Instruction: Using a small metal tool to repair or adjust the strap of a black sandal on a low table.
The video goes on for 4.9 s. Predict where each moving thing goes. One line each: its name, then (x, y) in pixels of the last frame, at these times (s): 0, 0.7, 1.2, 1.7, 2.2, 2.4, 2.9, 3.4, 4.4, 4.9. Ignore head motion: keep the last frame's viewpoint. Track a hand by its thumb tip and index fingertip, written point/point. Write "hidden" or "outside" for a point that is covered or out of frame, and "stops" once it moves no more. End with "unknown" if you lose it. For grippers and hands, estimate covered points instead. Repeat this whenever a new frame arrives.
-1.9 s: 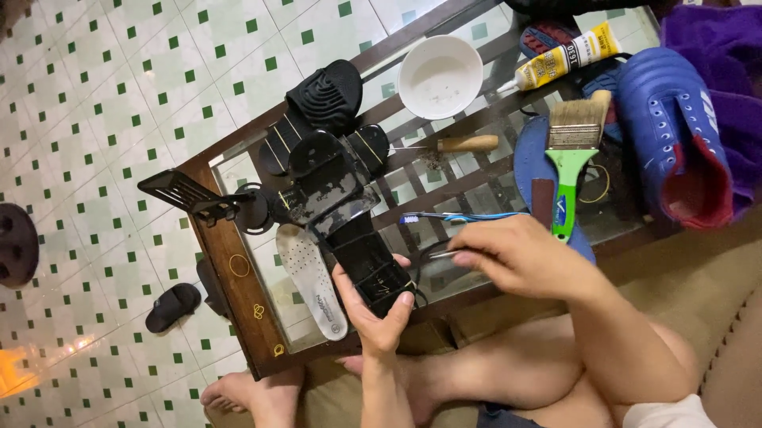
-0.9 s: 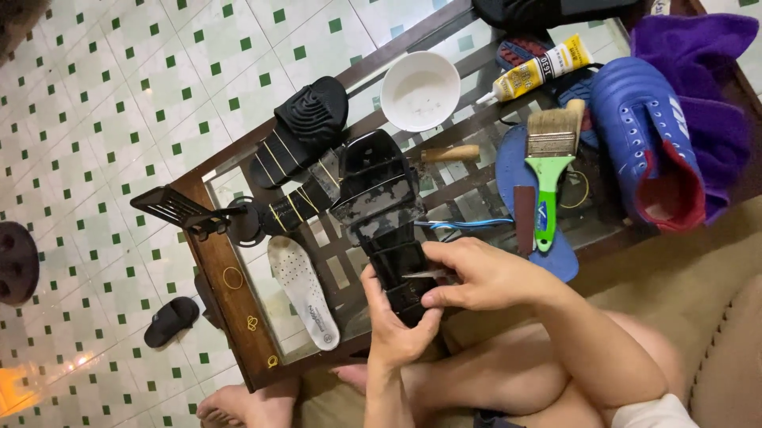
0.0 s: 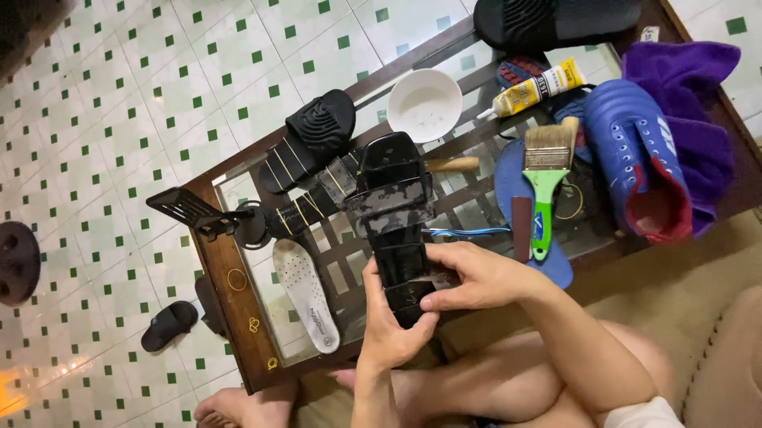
black strappy sandal: (399, 228) (421, 249) (461, 194) (458, 196) (431, 221) (427, 213) (394, 194) (383, 169) (355, 121) (349, 121)
small metal tweezers: (436, 278) (465, 288) (492, 230) (489, 227) (474, 251) (467, 236) (432, 213) (415, 185) (434, 168) (425, 168)
left hand: (429, 313)/(394, 252) (460, 349)/(395, 275) (213, 382)/(175, 412) (308, 349)/(283, 335) outside outside (384, 232)/(369, 214) (396, 198)/(391, 187) (384, 182)/(367, 148) (393, 182)/(369, 152)
right hand: (435, 303)/(411, 281) (446, 328)/(428, 294) (461, 258)/(461, 242) (461, 255)/(457, 230) (460, 283)/(438, 256) (446, 276)/(435, 243) (419, 243)/(412, 228) (407, 219)/(404, 204) (407, 197)/(406, 167) (402, 185)/(405, 177)

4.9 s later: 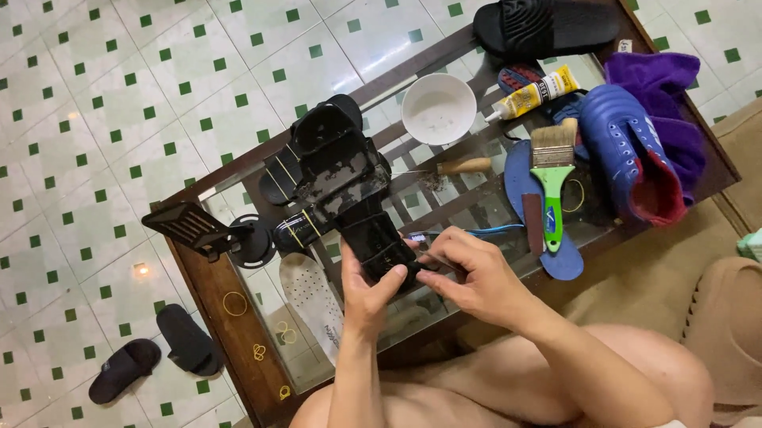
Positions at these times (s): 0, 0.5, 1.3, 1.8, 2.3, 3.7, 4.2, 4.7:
black strappy sandal: (355, 201) (365, 206) (363, 204) (374, 204) (380, 204) stops
small metal tweezers: (444, 263) (452, 267) (448, 285) (450, 269) (447, 273) (484, 282) (444, 267) (450, 281)
left hand: (405, 271)/(374, 233) (418, 275)/(388, 236) (419, 277)/(382, 234) (425, 283)/(394, 235) (426, 287)/(392, 234) (427, 295)/(395, 244) (414, 285)/(390, 242) (416, 281)/(393, 237)
right hand: (420, 280)/(422, 270) (432, 282)/(435, 292) (430, 301)/(441, 308) (460, 263)/(443, 264) (447, 275)/(440, 255) (455, 269)/(436, 261) (448, 271)/(438, 259) (431, 290)/(433, 282)

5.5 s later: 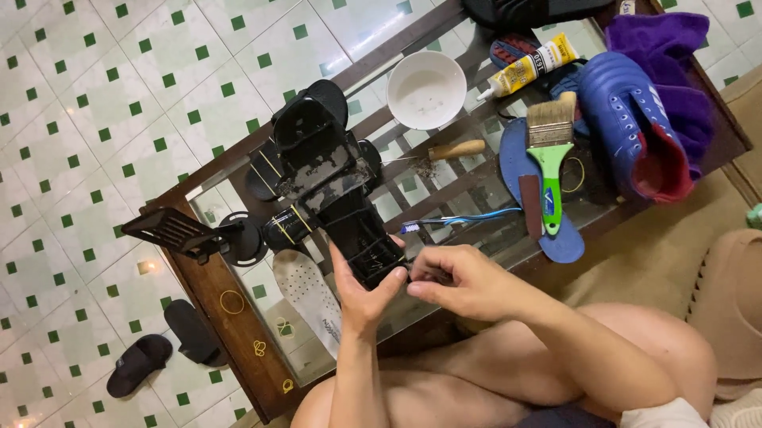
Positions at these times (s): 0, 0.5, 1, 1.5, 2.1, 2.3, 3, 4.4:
black strappy sandal: (338, 195) (353, 198) (355, 197) (357, 198) (350, 198) (351, 197) (351, 196) (340, 198)
small metal tweezers: (433, 276) (425, 261) (421, 268) (417, 265) (463, 262) (415, 264) (437, 271) (424, 258)
left hand: (400, 271)/(360, 229) (410, 280)/(369, 232) (411, 281)/(374, 236) (411, 277)/(375, 240) (412, 276)/(373, 234) (407, 272)/(367, 233) (410, 272)/(373, 234) (406, 276)/(359, 232)
right hand: (420, 293)/(428, 295) (428, 261)/(427, 254) (423, 269)/(433, 264) (427, 256)/(427, 263) (432, 255)/(425, 257) (430, 256)/(423, 256) (416, 284)/(417, 275) (438, 259)/(422, 251)

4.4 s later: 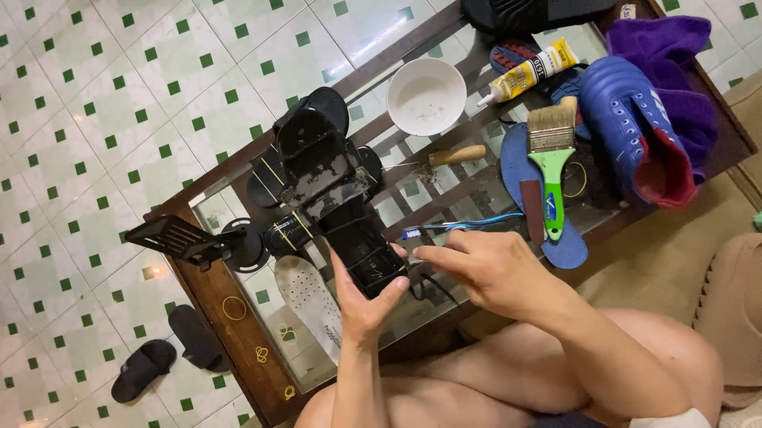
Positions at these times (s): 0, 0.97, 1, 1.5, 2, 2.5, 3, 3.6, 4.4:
black strappy sandal: (339, 203) (354, 204) (354, 204) (364, 203) (356, 203) (361, 202) (373, 205) (380, 208) (374, 210)
small metal tweezers: (424, 263) (425, 274) (425, 274) (429, 276) (432, 269) (437, 270) (424, 292) (418, 292) (424, 296)
left hand: (405, 281)/(358, 237) (413, 288)/(373, 239) (413, 289)/(374, 239) (416, 288)/(379, 242) (414, 287)/(378, 241) (416, 289)/(378, 237) (426, 289)/(392, 246) (428, 292)/(399, 247) (411, 292)/(389, 253)
right hand: (438, 264)/(422, 255) (430, 276)/(429, 268) (430, 277)/(429, 269) (429, 279)/(431, 270) (439, 271)/(444, 274) (427, 280)/(430, 274) (420, 278)/(424, 277) (425, 279)/(429, 269) (428, 297)/(423, 284)

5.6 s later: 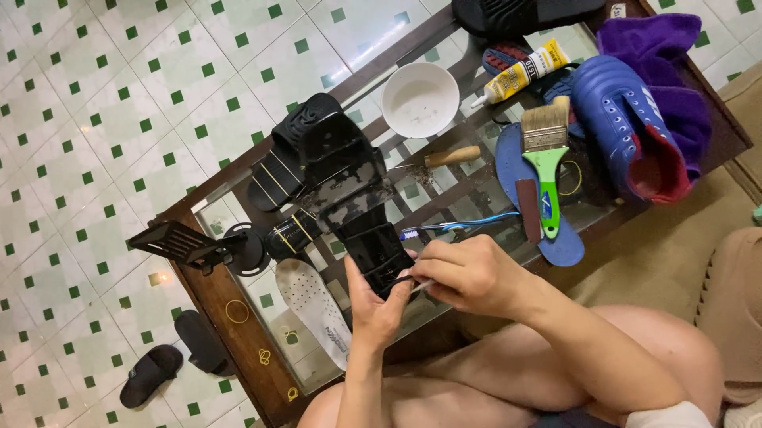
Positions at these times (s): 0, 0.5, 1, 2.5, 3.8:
small metal tweezers: (421, 284) (424, 276) (426, 268) (421, 269) (413, 273)
left hand: (407, 272)/(385, 249) (405, 286)/(381, 245) (394, 286)/(373, 242) (385, 287)/(371, 237) (387, 284)/(371, 245)
right hand: (420, 281)/(415, 275) (421, 288)/(418, 278) (441, 266)/(435, 265) (433, 269)/(421, 258) (433, 266)/(406, 253)

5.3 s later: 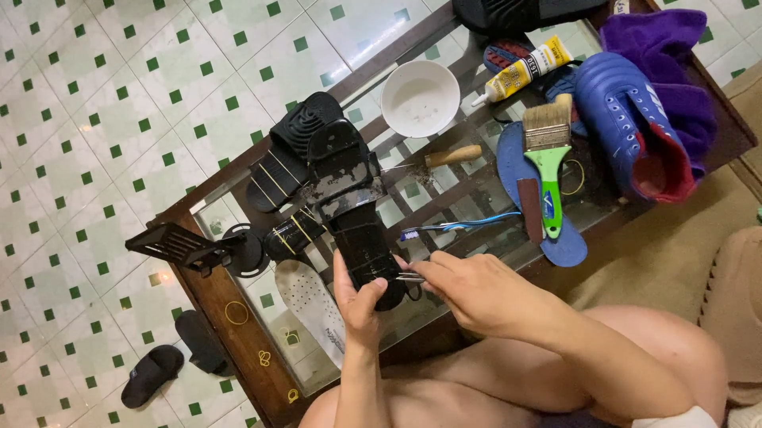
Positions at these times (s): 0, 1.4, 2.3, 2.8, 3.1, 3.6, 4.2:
small metal tweezers: (414, 277) (425, 256) (417, 271) (418, 268) (416, 272) (416, 273) (417, 247)
right hand: (425, 283)/(416, 269) (440, 261)/(442, 267) (429, 276)/(433, 280) (426, 270)/(433, 280) (425, 272)/(432, 282) (427, 275)/(430, 281) (448, 253)/(426, 247)

